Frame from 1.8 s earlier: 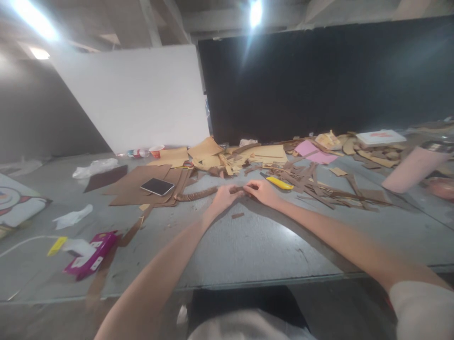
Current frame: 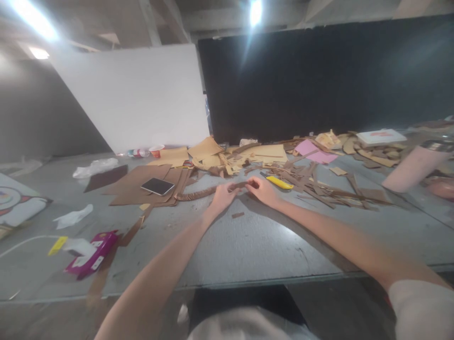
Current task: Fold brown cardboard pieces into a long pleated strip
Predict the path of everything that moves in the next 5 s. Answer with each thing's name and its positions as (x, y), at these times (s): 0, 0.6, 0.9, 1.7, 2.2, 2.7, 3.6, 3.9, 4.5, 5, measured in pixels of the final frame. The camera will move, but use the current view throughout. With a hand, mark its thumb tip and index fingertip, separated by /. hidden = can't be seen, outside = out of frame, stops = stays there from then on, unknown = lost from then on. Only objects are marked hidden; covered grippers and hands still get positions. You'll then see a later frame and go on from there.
short folded brown cardboard strip: (238, 185) (243, 189) (243, 188) hidden hidden hidden (235, 191) (235, 191) (251, 194) (243, 193)
yellow utility knife: (279, 182) (279, 182) (279, 182) (254, 187) (254, 193) (253, 196) (260, 191) (255, 187) stops
left hand: (240, 189)/(241, 189) (242, 196)/(246, 191) (242, 197)/(246, 191) (237, 196)/(242, 193) (234, 197)/(243, 193) (235, 196)/(240, 197) (240, 193)/(240, 192) (238, 192)/(239, 195) (250, 202)/(254, 198) (249, 193)/(251, 195)
right hand: (246, 186)/(247, 188) (250, 188)/(245, 191) (257, 183)/(252, 178) (260, 193)/(256, 186) (256, 198)/(250, 189) (255, 199)/(248, 192) (260, 197)/(256, 187) (263, 195)/(255, 186) (253, 191)/(255, 200) (253, 192)/(255, 199)

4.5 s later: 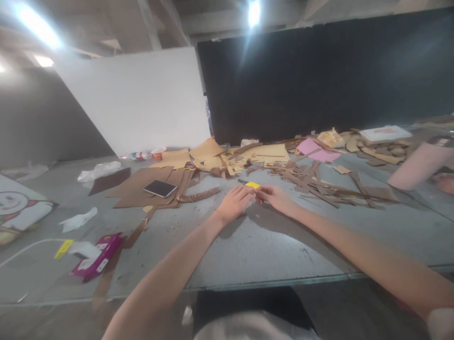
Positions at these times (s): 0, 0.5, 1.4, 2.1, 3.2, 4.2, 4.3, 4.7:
left hand: (253, 203)/(256, 199) (252, 193)/(253, 195) (252, 198)/(253, 200) (253, 201)/(252, 202) (253, 192)/(252, 194) (253, 194)/(250, 201) (253, 194)/(250, 201) (251, 198)/(251, 204)

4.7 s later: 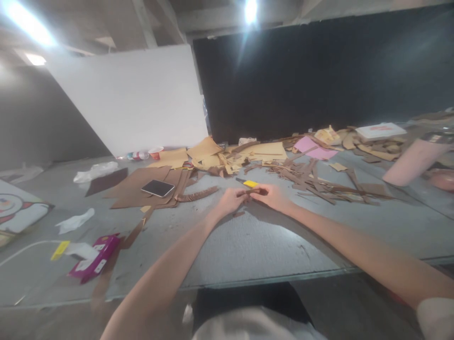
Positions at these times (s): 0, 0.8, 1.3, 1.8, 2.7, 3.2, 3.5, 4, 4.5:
left hand: (248, 196)/(249, 202) (250, 195)/(250, 201) (249, 194)/(248, 200) (251, 192)/(249, 199) (251, 192)/(249, 199) (249, 195)/(250, 192) (250, 194)/(251, 194) (250, 193)/(248, 200) (249, 194)/(248, 200)

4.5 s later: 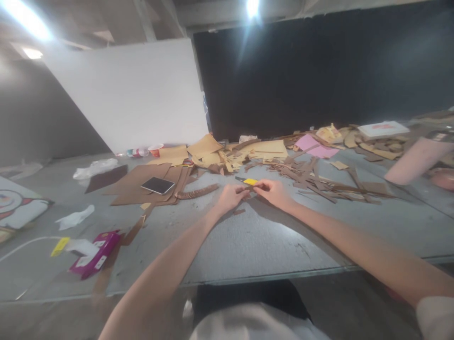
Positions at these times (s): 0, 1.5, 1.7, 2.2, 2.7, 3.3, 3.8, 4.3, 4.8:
short folded brown cardboard strip: (243, 189) (249, 190) (246, 190) (247, 190) (247, 190) (247, 188) (252, 189) stops
yellow utility knife: (252, 182) (252, 182) (252, 182) (255, 180) (271, 176) stops
left hand: (249, 191)/(248, 198) (249, 194)/(252, 191) (248, 194)/(249, 191) (247, 194)/(248, 189) (248, 194)/(252, 190) (247, 192)/(250, 189) (243, 201)/(253, 193) stops

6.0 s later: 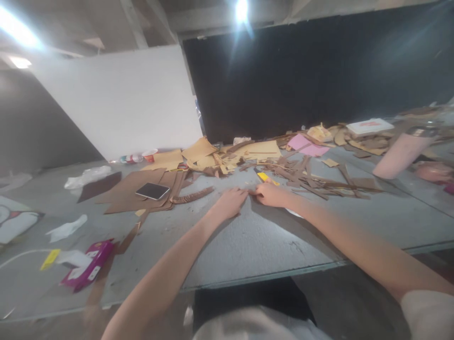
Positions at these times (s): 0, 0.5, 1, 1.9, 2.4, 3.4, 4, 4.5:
left hand: (239, 208)/(249, 198) (234, 199)/(248, 195) (237, 199)/(247, 196) (238, 200)/(248, 197) (235, 200)/(247, 195) (234, 203)/(251, 198) (236, 203)/(250, 199) (236, 199)/(248, 199)
right hand: (258, 197)/(253, 201) (256, 196)/(255, 198) (248, 197)/(255, 198) (251, 193)/(252, 195) (250, 193)/(253, 195) (254, 195)/(262, 202) (254, 196)/(263, 204) (251, 195)/(257, 200)

